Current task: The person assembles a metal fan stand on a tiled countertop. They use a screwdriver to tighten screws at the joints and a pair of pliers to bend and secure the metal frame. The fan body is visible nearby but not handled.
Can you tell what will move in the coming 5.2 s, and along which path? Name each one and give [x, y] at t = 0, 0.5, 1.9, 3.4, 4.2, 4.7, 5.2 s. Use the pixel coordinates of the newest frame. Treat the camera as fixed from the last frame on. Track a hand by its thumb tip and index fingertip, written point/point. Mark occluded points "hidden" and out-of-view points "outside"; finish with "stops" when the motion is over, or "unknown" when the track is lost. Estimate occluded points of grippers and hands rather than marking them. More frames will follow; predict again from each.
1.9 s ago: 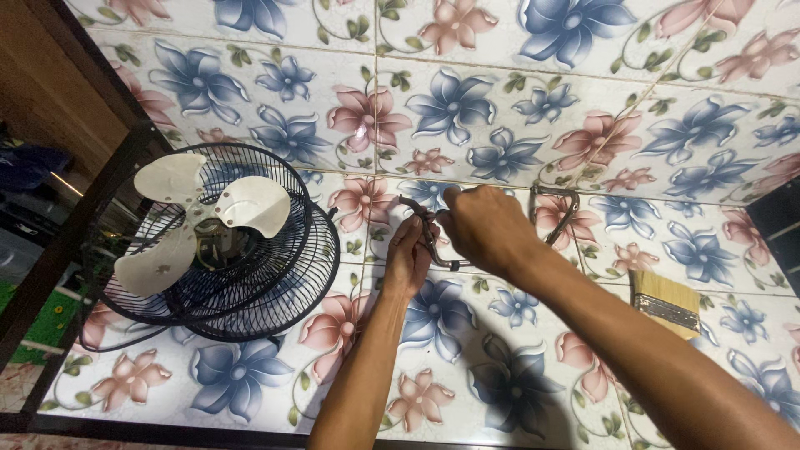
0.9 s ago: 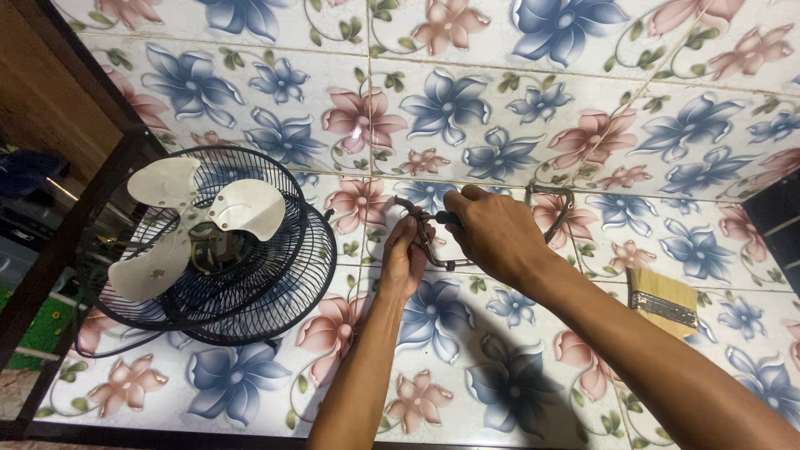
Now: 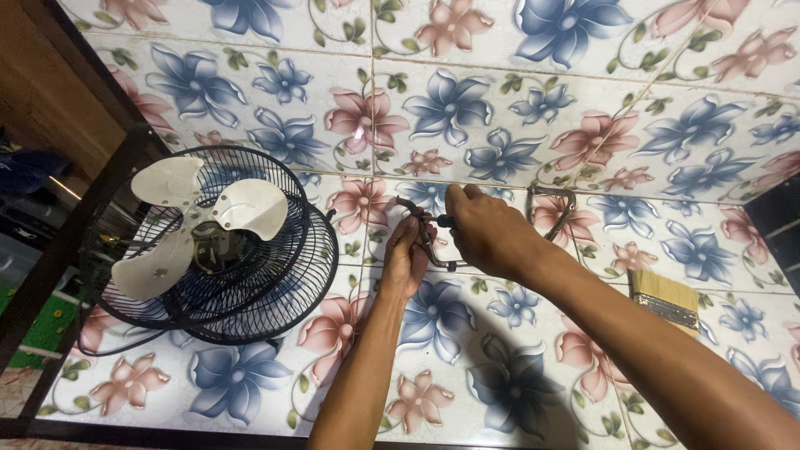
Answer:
left hand: [412, 223]/[420, 216] [411, 224]/[419, 217] [409, 217]/[433, 222] [409, 217]/[435, 219] [409, 217]/[430, 229] stops
right hand: [451, 223]/[457, 205] [437, 222]/[455, 219] [441, 216]/[462, 215] [465, 223]/[456, 210] [441, 223]/[466, 235] [467, 224]/[459, 211] [458, 225]/[455, 220]

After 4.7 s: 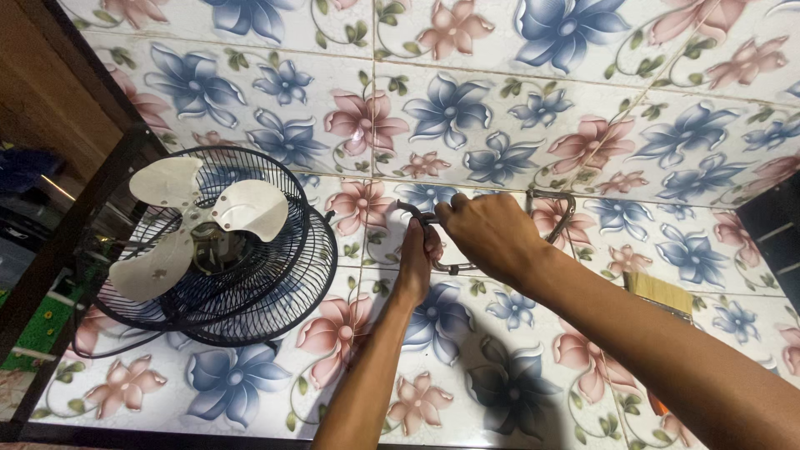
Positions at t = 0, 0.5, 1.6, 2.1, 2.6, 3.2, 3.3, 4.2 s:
bent metal fan stand frame: [466, 267] [461, 268] [466, 267] [469, 266] [490, 260] [497, 273] [495, 274] [473, 275]
black-handled screwdriver: [434, 219] [433, 223] [480, 234] [488, 248] [491, 280] [497, 284] [492, 283] [479, 232]
left hand: [412, 219]/[430, 230] [411, 219]/[433, 229] [409, 218]/[431, 227] [409, 221]/[430, 227] [448, 233]/[397, 189] [433, 230]/[399, 196] [433, 229]/[400, 192] [431, 224]/[417, 195]
right hand: [466, 227]/[458, 214] [456, 228]/[454, 222] [477, 242]/[481, 227] [483, 253]/[484, 240] [490, 287]/[490, 272] [491, 285]/[492, 272] [489, 285]/[490, 272] [482, 245]/[477, 226]

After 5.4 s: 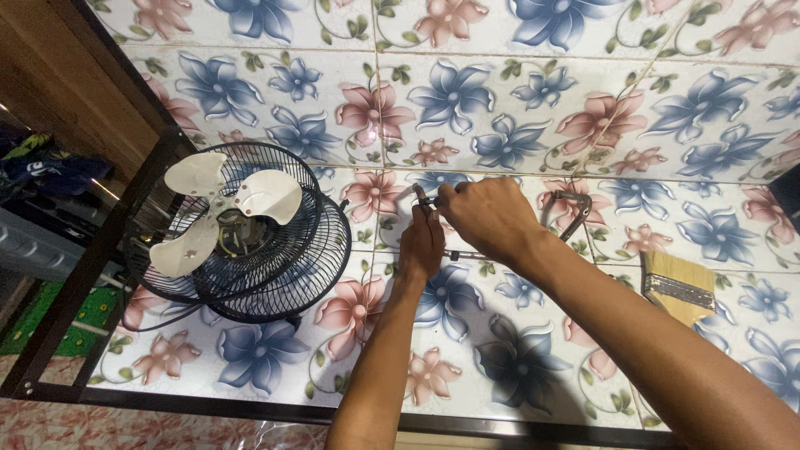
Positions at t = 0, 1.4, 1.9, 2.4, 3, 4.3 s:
bent metal fan stand frame: [470, 256] [468, 255] [461, 252] [470, 259] [465, 265] [546, 232]
left hand: [435, 213]/[428, 213] [411, 213]/[435, 216] [412, 204]/[430, 225] [411, 199]/[428, 220] [411, 203]/[429, 220] [418, 197]/[433, 211]
right hand: [445, 210]/[456, 200] [456, 211]/[454, 196] [446, 213]/[453, 204] [441, 218]/[453, 212] [439, 222]/[454, 222] [444, 212]/[449, 211]

